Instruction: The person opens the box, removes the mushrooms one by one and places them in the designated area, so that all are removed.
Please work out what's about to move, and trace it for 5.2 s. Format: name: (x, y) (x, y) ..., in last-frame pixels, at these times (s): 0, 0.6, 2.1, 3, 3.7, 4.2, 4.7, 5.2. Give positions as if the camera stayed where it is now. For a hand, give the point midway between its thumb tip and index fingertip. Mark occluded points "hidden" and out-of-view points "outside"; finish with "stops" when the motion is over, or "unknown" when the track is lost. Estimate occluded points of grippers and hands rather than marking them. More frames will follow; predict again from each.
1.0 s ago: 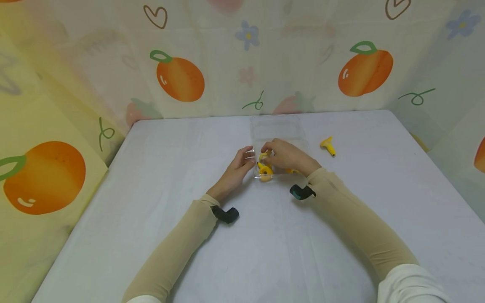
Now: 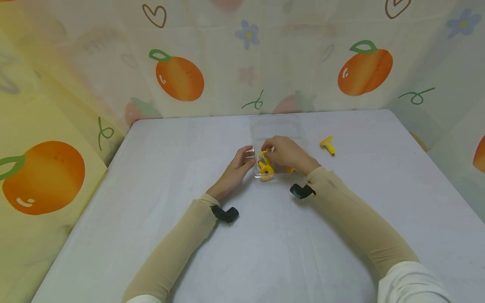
yellow toy mushroom: (265, 157) (268, 153) (286, 141) (306, 132) (324, 125) (336, 122) (342, 121) (347, 122)
right hand: (259, 153) (262, 148) (281, 139) (301, 128) (319, 120) (331, 117) (337, 117) (342, 118)

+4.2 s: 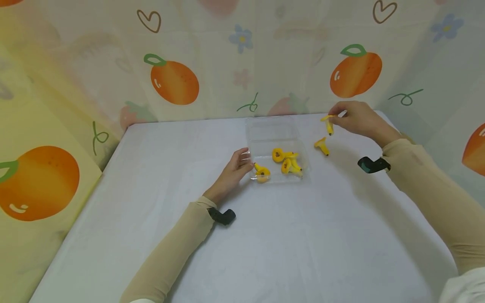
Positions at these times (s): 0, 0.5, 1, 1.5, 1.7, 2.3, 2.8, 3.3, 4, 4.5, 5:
yellow toy mushroom: (329, 123) (334, 123) (339, 123) (344, 124) (345, 126) (345, 132) (341, 136) (342, 140) (339, 145) stops
right hand: (323, 118) (330, 118) (335, 119) (340, 121) (341, 122) (342, 128) (338, 133) (339, 136) (336, 141) (335, 142) (336, 134)

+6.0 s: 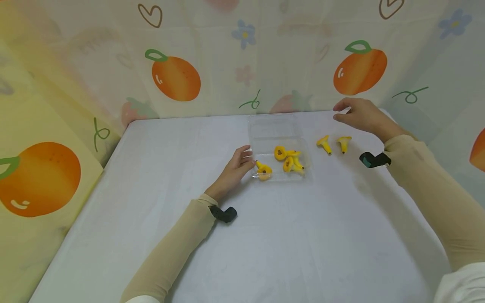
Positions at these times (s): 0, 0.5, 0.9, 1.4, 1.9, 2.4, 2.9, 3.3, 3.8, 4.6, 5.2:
right hand: (328, 114) (314, 115) (306, 115) (294, 117) (286, 122) (279, 131) (276, 138) (275, 141) (275, 147) (275, 150) (274, 153)

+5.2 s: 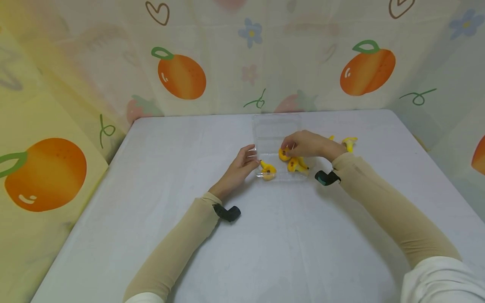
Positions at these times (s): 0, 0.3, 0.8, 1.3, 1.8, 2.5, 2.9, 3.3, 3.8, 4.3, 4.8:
yellow toy mushroom: (286, 154) (286, 153) (286, 153) (286, 152) (284, 149) (284, 146) (288, 142) (295, 138) (306, 133) (321, 132) (333, 127)
right hand: (279, 153) (280, 153) (282, 153) (281, 152) (280, 150) (279, 147) (283, 144) (291, 140) (302, 135) (315, 134) (326, 129)

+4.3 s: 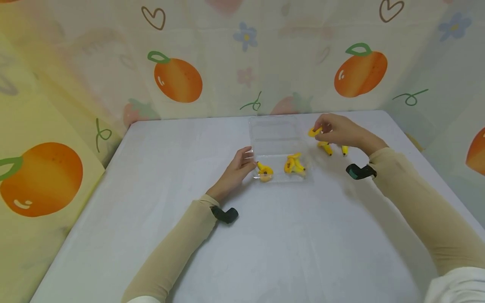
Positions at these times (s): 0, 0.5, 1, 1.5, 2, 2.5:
yellow toy mushroom: (316, 133) (328, 128) (338, 125) (352, 120) (364, 119) (371, 124)
right hand: (310, 135) (321, 130) (330, 125) (343, 119) (354, 116) (362, 121)

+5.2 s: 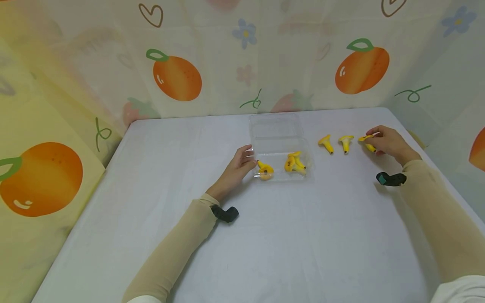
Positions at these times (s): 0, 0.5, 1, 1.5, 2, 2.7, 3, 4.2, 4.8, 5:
right hand: (360, 138) (359, 139) (360, 136) (360, 129) (353, 121) (336, 113) (329, 112) (307, 120) (297, 126) (295, 131)

